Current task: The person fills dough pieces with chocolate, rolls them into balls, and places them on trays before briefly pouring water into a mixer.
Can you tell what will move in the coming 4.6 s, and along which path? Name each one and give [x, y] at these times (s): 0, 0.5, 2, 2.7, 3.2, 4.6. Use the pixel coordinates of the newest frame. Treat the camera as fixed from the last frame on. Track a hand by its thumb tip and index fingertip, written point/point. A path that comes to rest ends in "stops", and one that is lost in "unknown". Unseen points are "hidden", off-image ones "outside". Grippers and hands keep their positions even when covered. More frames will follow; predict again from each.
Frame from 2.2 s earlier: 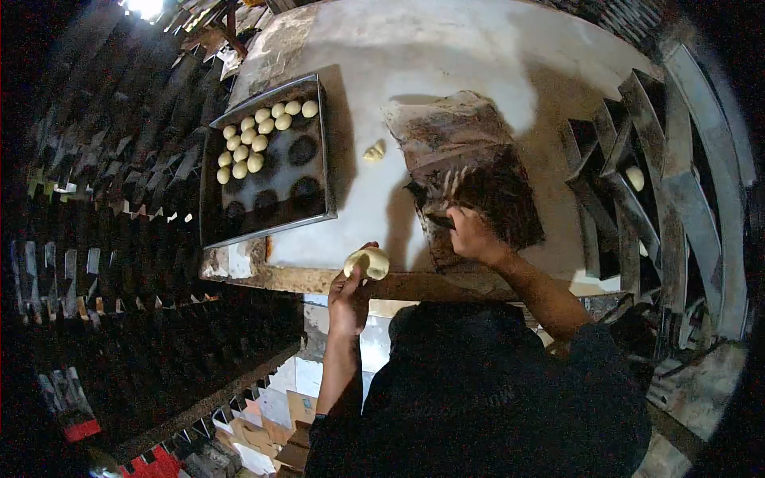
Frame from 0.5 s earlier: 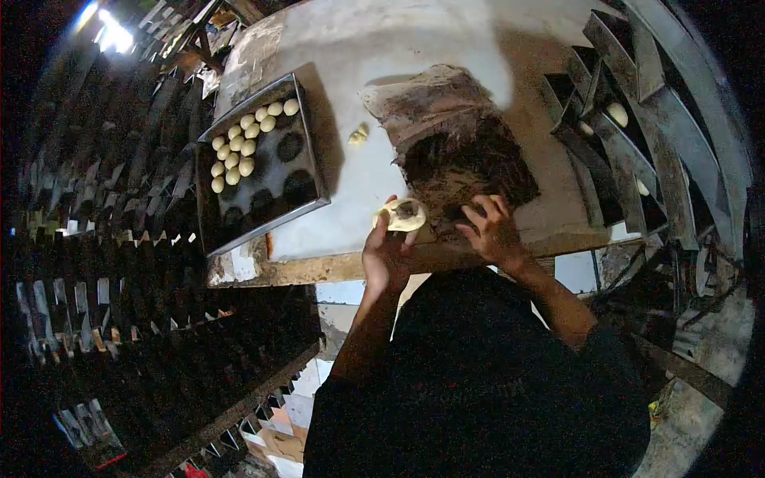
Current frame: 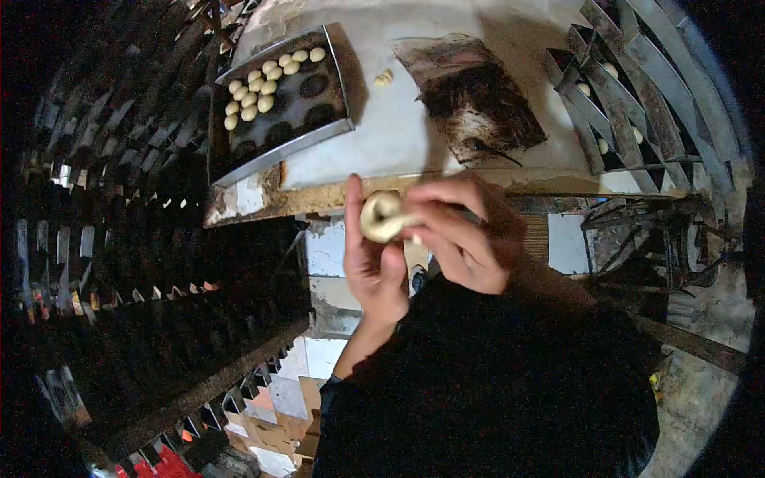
pale dough ball: [382, 216] [455, 261] hidden hidden hidden hidden
pale dough ball: [264, 104] [264, 104] [264, 104] [265, 102] [513, 76] [422, 166]
thin chocolate-covered spoon: [500, 153] [500, 153] [500, 153] [500, 153] hidden [482, 139]
left hand: [413, 246]/[370, 188] [488, 261]/[459, 210] unknown
right hand: [415, 229]/[417, 198] [471, 279]/[481, 243] unknown

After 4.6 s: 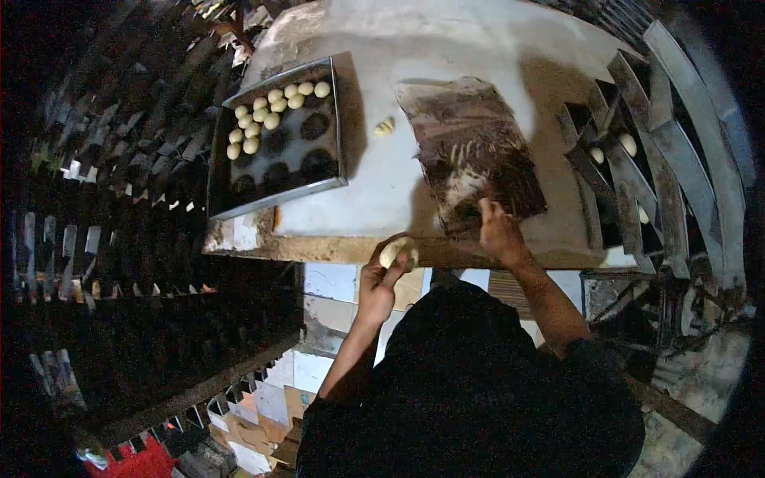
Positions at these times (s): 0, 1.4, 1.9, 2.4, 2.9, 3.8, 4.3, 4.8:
pale dough ball: [397, 255] [415, 233] [334, 419] [555, 386] hidden hidden hidden hidden
pale dough ball: [251, 146] [251, 146] [251, 146] [251, 146] [251, 146] [251, 146] [251, 146] [243, 121]
thin chocolate-covered spoon: [476, 208] [489, 225] stops
left hand: [403, 257]/[404, 241] [413, 239]/[405, 210] [363, 409]/[353, 370] [501, 390]/[535, 357] [720, 333]/[740, 285] unknown
right hand: [480, 217]/[478, 201] [425, 246]/[432, 226] [368, 395]/[363, 368] [566, 385]/[586, 364] [706, 324]/[718, 300] unknown

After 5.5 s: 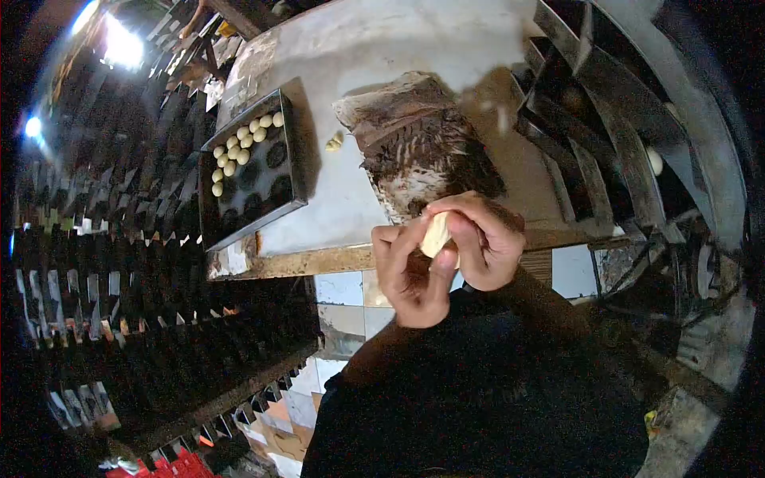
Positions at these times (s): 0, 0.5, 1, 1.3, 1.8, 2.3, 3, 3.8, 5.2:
pale dough ball: [436, 234] [344, 325] [315, 278] [307, 229] [370, 185] [334, 212] [276, 384] [665, 354] hidden
thin chocolate-covered spoon: [439, 218] [439, 218] [403, 199] [389, 162] [388, 183] [438, 214] [438, 214] [438, 214] hidden
left hand: [445, 252]/[406, 201] [341, 316]/[353, 314] [313, 277]/[322, 266] [302, 231]/[304, 216] [353, 187]/[369, 181] [329, 217]/[334, 197] [297, 395]/[280, 375] [665, 384]/[672, 315] unknown
right hand: [445, 230]/[439, 198] [343, 295]/[341, 290] [420, 204]/[414, 193] [404, 175]/[391, 162] [414, 198]/[392, 176] [350, 223]/[353, 205] [291, 395]/[280, 370] [645, 379]/[667, 368] unknown

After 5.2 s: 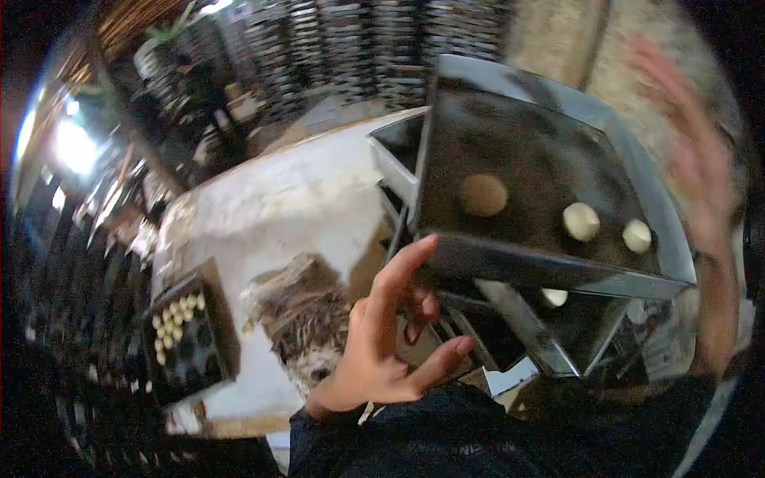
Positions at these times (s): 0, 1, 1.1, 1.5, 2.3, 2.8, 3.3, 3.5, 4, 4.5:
left hand: [467, 334]/[427, 240] outside outside outside outside unknown
right hand: [636, 205]/[624, 121] [424, 427]/[429, 422] [404, 437]/[410, 434] outside unknown

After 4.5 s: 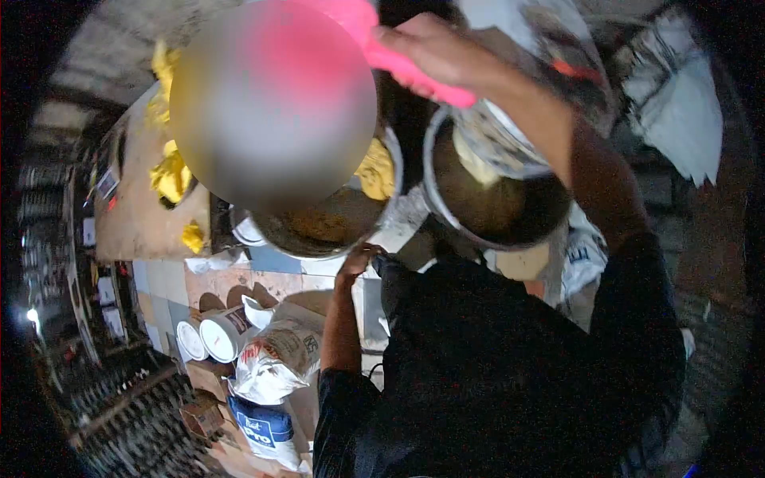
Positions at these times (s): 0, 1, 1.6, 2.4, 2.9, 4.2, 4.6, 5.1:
pink plastic water scoop: [317, 42] [482, 225] [480, 223] [475, 223] [473, 225] [474, 226] [465, 229] [463, 228]
left hand: [373, 253]/[376, 251] [408, 275]/[400, 274] [399, 298]/[394, 298] [393, 297]/[388, 298] stops
right hand: [370, 36]/[393, 70] [525, 238]/[515, 246] [522, 234]/[518, 248] [519, 234]/[514, 249] [519, 233]/[516, 250] [524, 228]/[520, 252] [519, 252]/[511, 245] [518, 252]/[510, 245]

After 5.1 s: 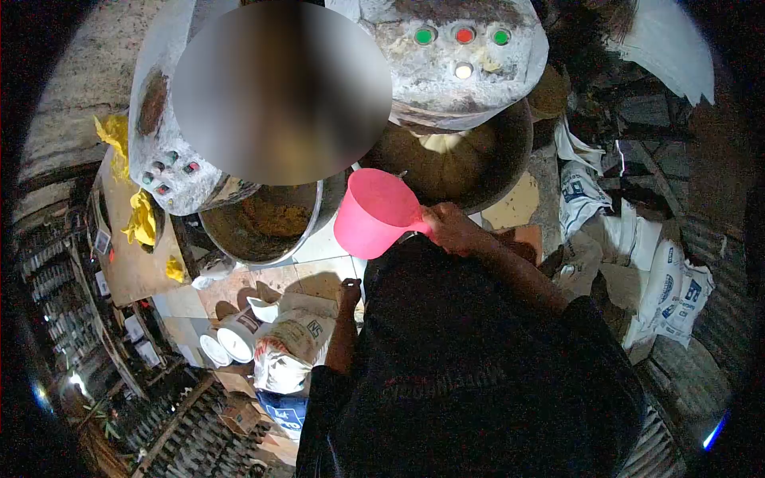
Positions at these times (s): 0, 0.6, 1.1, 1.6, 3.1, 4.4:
pink plastic water scoop: [375, 213] [374, 217] [371, 221] [302, 198] [79, 276] hidden
left hand: [358, 278]/[355, 281] [360, 280]/[357, 283] [355, 285]/[355, 286] [347, 311]/[348, 312] [215, 343]/[220, 344] [173, 368]/[177, 368]
right hand: [429, 234]/[424, 224] [429, 238]/[419, 220] [414, 224]/[420, 231] [330, 206]/[348, 202] [70, 243]/[70, 239] [94, 333]/[93, 332]

